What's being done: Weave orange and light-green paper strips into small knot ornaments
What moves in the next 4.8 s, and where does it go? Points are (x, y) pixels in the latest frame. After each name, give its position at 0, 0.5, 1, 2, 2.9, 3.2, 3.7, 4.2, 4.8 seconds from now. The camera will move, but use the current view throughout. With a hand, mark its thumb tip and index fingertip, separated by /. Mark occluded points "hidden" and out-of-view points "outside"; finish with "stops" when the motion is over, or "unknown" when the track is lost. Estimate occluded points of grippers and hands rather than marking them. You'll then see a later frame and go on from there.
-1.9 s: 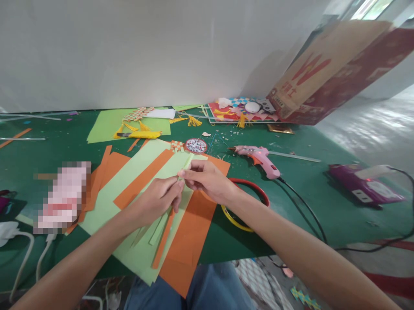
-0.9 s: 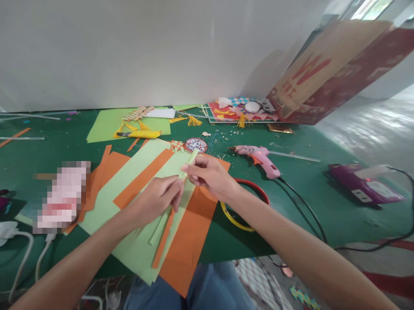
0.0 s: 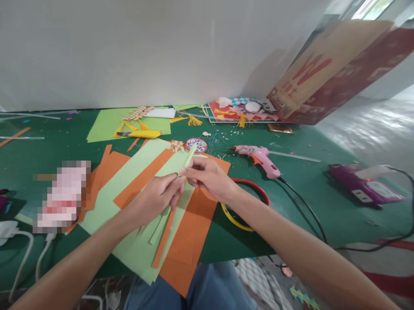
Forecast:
light-green paper strip: (181, 174) (182, 170) (186, 165) (184, 164) (186, 163) (186, 162) (189, 159) (191, 157) (192, 154)

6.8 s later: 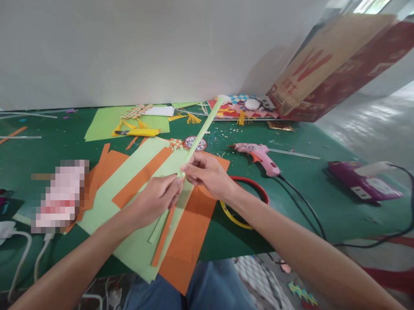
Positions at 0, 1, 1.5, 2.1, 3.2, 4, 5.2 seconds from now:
light-green paper strip: (197, 141) (196, 138) (202, 135) (198, 136) (236, 136) (218, 129) (196, 138)
left hand: (181, 179)/(173, 199) (180, 179)/(174, 199) (181, 179)/(174, 199) (179, 179)/(173, 199) (178, 177)/(173, 195) (178, 174)/(178, 197) (180, 178)/(181, 193)

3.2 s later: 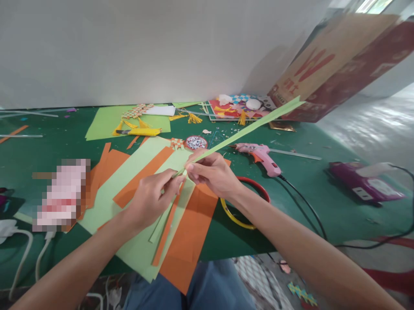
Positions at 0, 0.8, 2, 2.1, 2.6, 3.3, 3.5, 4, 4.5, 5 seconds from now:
light-green paper strip: (238, 135) (220, 128) (198, 137) (196, 138) (195, 135) (157, 138) (157, 139) (165, 135) (199, 143) (188, 206)
left hand: (179, 177)/(174, 194) (179, 173)/(179, 196) (181, 177)/(183, 192) (180, 176)/(184, 192) (183, 176)/(183, 196) (170, 161)/(163, 173) (171, 160)/(163, 172) (171, 161)/(174, 176) (178, 170)/(180, 184) (162, 155)/(170, 162)
right hand: (186, 167)/(193, 174) (182, 173)/(187, 175) (180, 171)/(189, 176) (181, 171)/(188, 175) (182, 169)/(188, 175) (164, 192)/(177, 195) (167, 192)/(176, 197) (172, 183)/(179, 192) (181, 159)/(183, 170) (178, 194)/(189, 210)

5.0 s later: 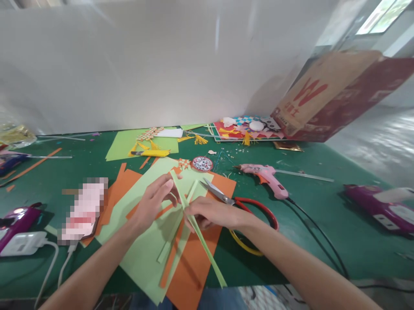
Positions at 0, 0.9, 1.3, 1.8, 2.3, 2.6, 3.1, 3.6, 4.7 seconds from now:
light-green paper strip: (196, 227) (171, 240) (172, 246) (173, 237) (169, 232) (170, 230) (169, 233) (166, 235) (162, 236)
left hand: (174, 179)/(181, 185) (179, 187)/(179, 210) (181, 195)/(182, 212) (180, 192)/(175, 209) (183, 195)/(182, 211) (183, 195)/(182, 211) (186, 195)/(188, 212) stops
right hand: (187, 215)/(198, 231) (179, 189)/(180, 193) (179, 191)/(184, 194) (180, 194)/(187, 197) (181, 193)/(190, 196) (181, 193)/(189, 196) (182, 192)/(191, 197) (185, 189)/(191, 195) (188, 183)/(196, 190)

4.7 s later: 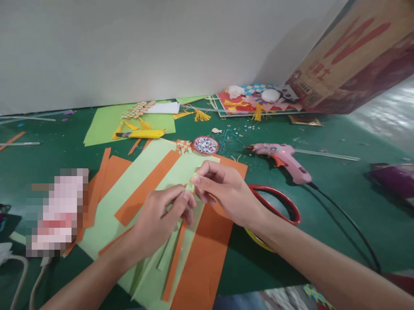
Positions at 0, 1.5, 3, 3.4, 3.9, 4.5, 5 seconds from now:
light-green paper strip: (157, 253) (160, 251) (184, 236) (191, 236) (183, 236) (177, 239) (179, 239)
left hand: (188, 193)/(191, 212) (189, 194)/(192, 221) (188, 197)/(202, 215) (190, 197)/(201, 219) (192, 200)/(204, 221) (192, 199)/(196, 223) (194, 196)/(196, 221)
right hand: (191, 176)/(202, 183) (189, 182)/(205, 190) (187, 190)/(203, 195) (187, 189)/(204, 196) (186, 192)/(205, 196) (189, 190)/(208, 190) (189, 191)/(210, 194)

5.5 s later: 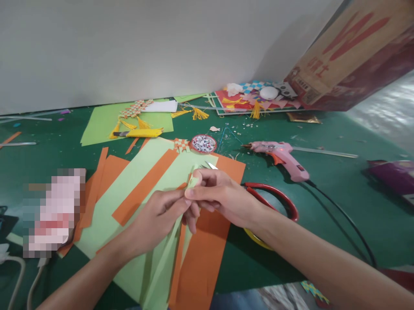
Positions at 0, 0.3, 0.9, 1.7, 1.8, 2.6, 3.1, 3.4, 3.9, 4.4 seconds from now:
light-green paper strip: (171, 239) (166, 238) (163, 236) (160, 243) (159, 242) (157, 244) (164, 238) (165, 236) (175, 226) (175, 225)
left hand: (192, 195)/(194, 221) (190, 199)/(191, 226) (189, 197)/(188, 225) (193, 208)/(188, 233) (194, 208)/(188, 235) (192, 210)/(185, 238) (192, 206)/(192, 228) (191, 208)/(193, 231) (195, 201)/(195, 220) (192, 198)/(195, 220)
right hand: (184, 193)/(207, 194) (187, 188)/(210, 187) (190, 194)/(196, 189) (194, 206)/(193, 205) (196, 205)/(195, 205) (209, 193)/(214, 194) (184, 195)/(196, 202) (190, 194)/(200, 195) (189, 196)/(204, 196) (185, 193)/(199, 198)

